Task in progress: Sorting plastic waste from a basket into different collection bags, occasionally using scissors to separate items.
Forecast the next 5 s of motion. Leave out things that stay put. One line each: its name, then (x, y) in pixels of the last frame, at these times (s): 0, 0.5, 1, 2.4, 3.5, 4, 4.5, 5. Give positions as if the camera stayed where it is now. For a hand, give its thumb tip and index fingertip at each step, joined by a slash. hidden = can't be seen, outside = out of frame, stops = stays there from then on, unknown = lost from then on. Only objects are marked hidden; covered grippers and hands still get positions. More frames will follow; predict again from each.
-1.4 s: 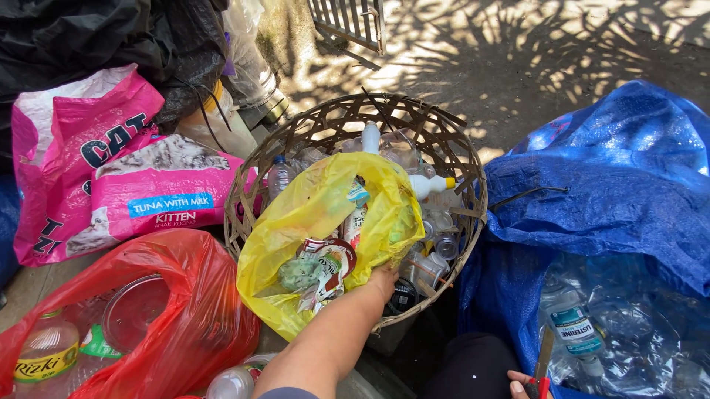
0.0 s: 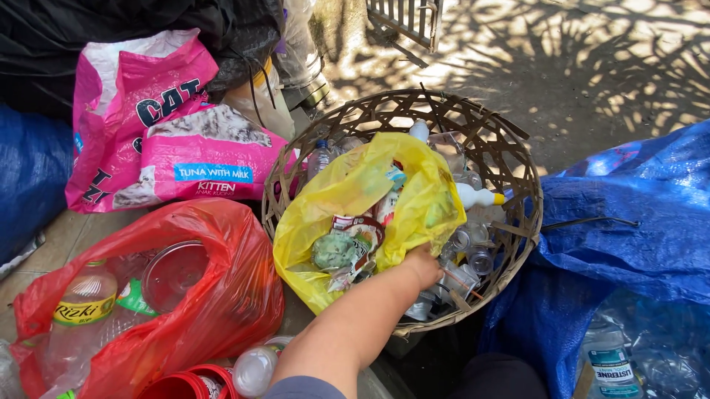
red-handled utility knife: hidden hidden (537, 392) outside outside outside outside outside
clear plastic cup: hidden (443, 295) (475, 301) (476, 381) (472, 397) (473, 374) outside (450, 372)
round white 'Thank you' film lid: hidden hidden hidden hidden hidden hidden outside (465, 373)
yellow plastic bag of scraps: (364, 216) (360, 213) (396, 301) stops
left hand: (435, 271)/(434, 275) (447, 277)/(457, 257) (462, 283)/(460, 243) (457, 365)/(437, 313) (458, 378)/(439, 332) (448, 353)/(423, 310) outside/(509, 367) outside/(472, 342)

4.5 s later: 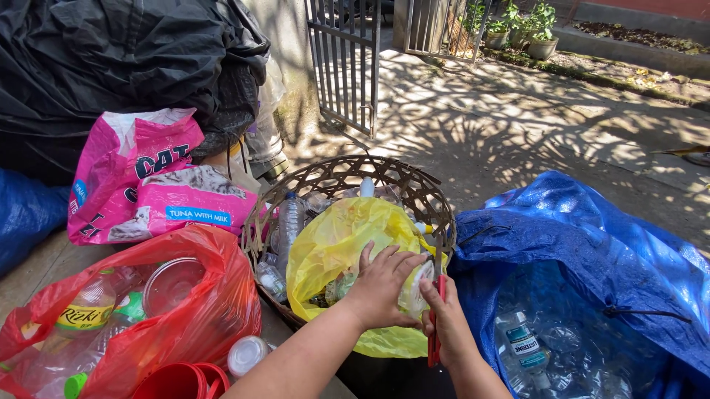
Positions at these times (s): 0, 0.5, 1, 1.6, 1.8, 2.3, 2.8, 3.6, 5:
red-handled utility knife: (438, 301) (427, 330) (427, 328) (424, 319) (424, 322) (430, 323) (433, 322) (436, 325) (438, 319)
clear plastic cup: (410, 288) (392, 258) (398, 266) (400, 270) (395, 266) (394, 275) (396, 288) (414, 266) (419, 257)
round white 'Thank you' film lid: (419, 289) (400, 257) (407, 267) (407, 270) (401, 266) (400, 274) (401, 288) (419, 266) (425, 257)
left hand: (419, 325)/(423, 257) (401, 286)/(400, 231) (404, 288)/(415, 239) (408, 294)/(409, 243) (405, 294)/(405, 238) (399, 308)/(407, 249) (392, 324)/(408, 269) (400, 291)/(405, 239) (410, 274)/(402, 241)
right hand: (428, 282)/(430, 273) (425, 323)/(408, 318) (426, 323)/(413, 303) (422, 318)/(416, 295) (422, 322)/(415, 301) (431, 321)/(422, 303) (432, 322)/(423, 298) (430, 315)/(437, 287) (432, 309)/(439, 282)

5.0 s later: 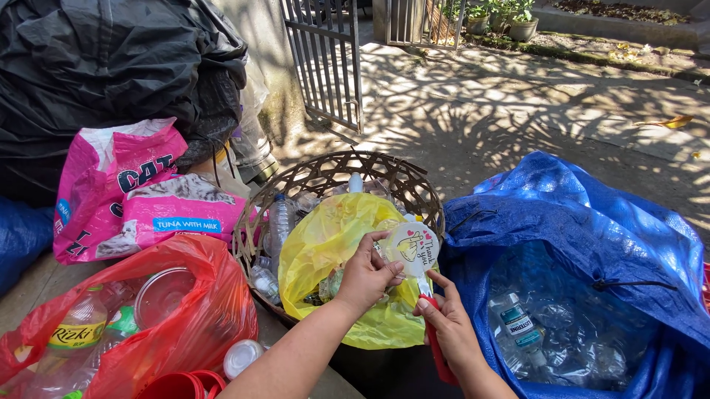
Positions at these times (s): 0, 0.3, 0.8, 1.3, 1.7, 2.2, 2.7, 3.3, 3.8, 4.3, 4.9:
clear plastic cup: (407, 249) (404, 245) (410, 257) (409, 261) (402, 257) (404, 275) (415, 256) (409, 255) (407, 256) (406, 261) (403, 271)
round white 'Thank you' film lid: (413, 249) (408, 245) (415, 258) (413, 262) (407, 257) (409, 277) (422, 261) (412, 259) (410, 261) (408, 264) (405, 275)
left hand: (399, 267)/(389, 235) (393, 263)/(384, 232) (398, 274)/(395, 243) (394, 277)/(395, 246) (392, 274)/(388, 244) (387, 288)/(393, 260) (402, 275)/(393, 260) (399, 273)/(387, 249) (396, 274)/(387, 250) (393, 277)/(386, 251) (385, 282)/(388, 261)
right hand: (423, 301)/(428, 273) (426, 303)/(430, 274) (426, 302)/(429, 279) (427, 308)/(431, 280) (431, 307)/(432, 281) (426, 313)/(430, 285) (428, 302)/(439, 275) (414, 306)/(428, 277) (419, 309)/(429, 279) (419, 307)/(428, 280) (423, 316)/(427, 285)

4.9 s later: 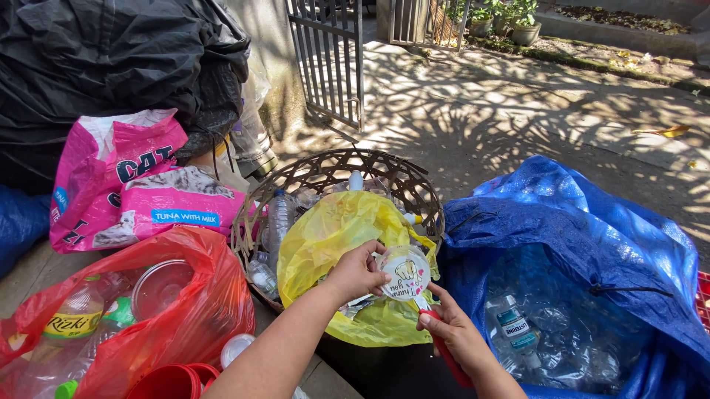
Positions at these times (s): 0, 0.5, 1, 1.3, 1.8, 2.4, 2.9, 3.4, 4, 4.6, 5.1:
red-handled utility knife: (429, 318) (424, 316) (423, 316) (423, 317) (428, 323) (429, 325) (427, 325) (418, 327) (410, 329) (405, 329) (405, 325)
clear plastic cup: (403, 269) (404, 261) (403, 261) (401, 263) (391, 264) (394, 279) (389, 282) (379, 267) stops
round white 'Thank you' film lid: (405, 274) (406, 265) (406, 266) (404, 266) (394, 269) (397, 286) (392, 291) (380, 272) (377, 270) stops
left hand: (385, 280)/(388, 259) (395, 279)/(393, 239) (391, 280)/(393, 239) (390, 281)/(395, 239) (378, 280)/(386, 242) (378, 294)/(388, 258) (370, 295)/(387, 264) (370, 282)/(373, 248) (361, 277)/(367, 248) stops
right hand: (422, 315)/(426, 284) (415, 310)/(422, 283) (416, 309)/(421, 284) (415, 312)/(418, 287) (421, 318)/(422, 293) (420, 321)/(421, 294) (417, 324)/(417, 297) (417, 319)/(409, 298) (406, 309)/(404, 283) (396, 306)/(399, 276) (396, 300)/(393, 277)

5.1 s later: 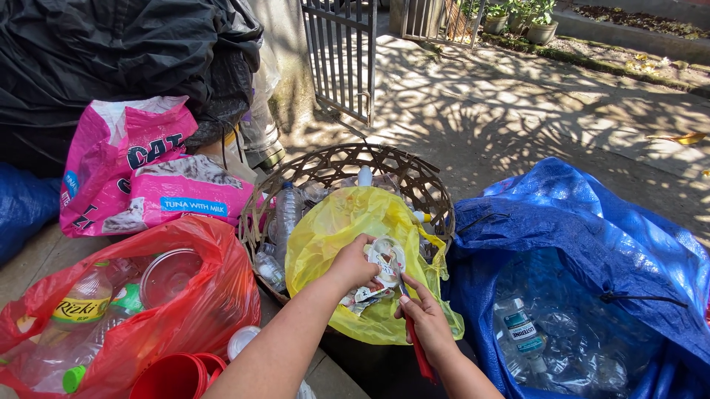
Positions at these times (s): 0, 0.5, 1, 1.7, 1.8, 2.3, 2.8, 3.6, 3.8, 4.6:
red-handled utility knife: (412, 324) (438, 312) (416, 316) (417, 313) (419, 311) (421, 308) (426, 307) (411, 322) (411, 324) (406, 344)
clear plastic cup: (384, 262) (367, 255) (378, 267) (378, 272) (378, 267) (381, 271) (371, 259) (379, 268) (380, 269) (388, 276)
round white 'Thank you' film lid: (384, 265) (372, 264) (376, 261) (378, 264) (381, 258) (409, 240) hidden hidden hidden hidden
left hand: (373, 272)/(376, 242) (351, 266)/(359, 241) (357, 274)/(369, 249) (355, 274)/(369, 252) (353, 268)/(367, 248) (357, 270)/(368, 258) (358, 262)/(355, 246) (366, 263)/(364, 243) (363, 266)/(366, 248) (388, 291)/(398, 268)
right hand: (404, 299)/(401, 275) (434, 286)/(429, 263) (407, 296)/(403, 265) (412, 293)/(400, 268) (418, 289)/(403, 267) (420, 285)/(411, 258) (418, 280)/(407, 261) (400, 292)/(399, 266) (401, 294)/(395, 270) (408, 288)/(407, 267)

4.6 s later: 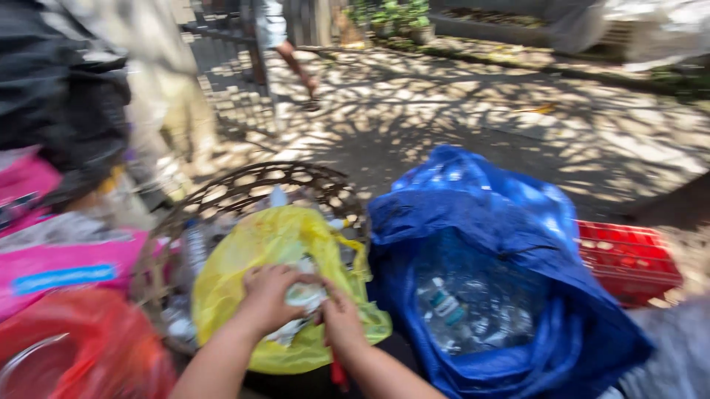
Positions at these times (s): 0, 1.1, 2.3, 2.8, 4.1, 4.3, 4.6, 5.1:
red-handled utility knife: (334, 357) (341, 326) hidden (325, 287) (323, 287) (343, 288) (338, 313) (332, 308)
clear plastic cup: (304, 295) (299, 289) (295, 300) (296, 318) (298, 323) (292, 323) (293, 321) (287, 324)
left hand: (307, 310)/(312, 284) (283, 262)/(280, 259) (278, 299)/(279, 295) (288, 295)/(286, 292) (305, 291)/(300, 292) (298, 284)/(295, 284) (291, 281)/(290, 280) (288, 280)/(288, 279)
right hand: (326, 301)/(323, 281) (331, 308)/(319, 289) (331, 286)/(322, 272) (334, 298)/(325, 280) (332, 294)/(324, 286) (345, 289)/(338, 281) (329, 291)/(316, 275) (324, 295)/(311, 284)

